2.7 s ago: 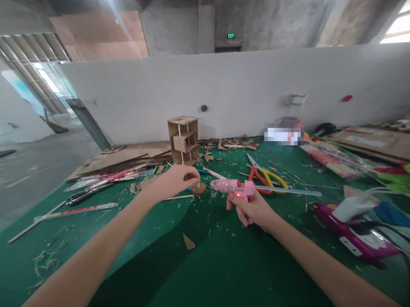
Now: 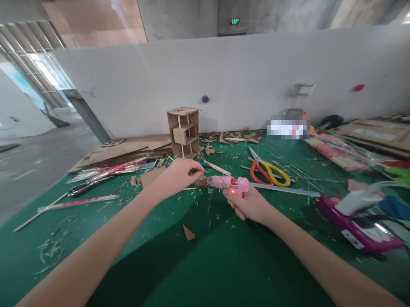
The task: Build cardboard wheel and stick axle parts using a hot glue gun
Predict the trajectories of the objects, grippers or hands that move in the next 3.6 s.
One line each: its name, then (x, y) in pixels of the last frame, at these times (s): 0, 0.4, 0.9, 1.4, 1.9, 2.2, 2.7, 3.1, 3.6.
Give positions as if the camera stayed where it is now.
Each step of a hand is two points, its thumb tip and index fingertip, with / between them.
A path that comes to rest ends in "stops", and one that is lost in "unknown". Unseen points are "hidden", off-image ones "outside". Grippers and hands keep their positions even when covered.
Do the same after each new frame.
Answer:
left hand: (201, 172)/(204, 176) (201, 173)/(205, 175) (200, 175)/(202, 176) (200, 174)/(202, 176) (200, 174)/(202, 176) (199, 174)/(203, 176) (202, 174)/(203, 173) (200, 175)/(204, 168) (201, 175)/(206, 171)

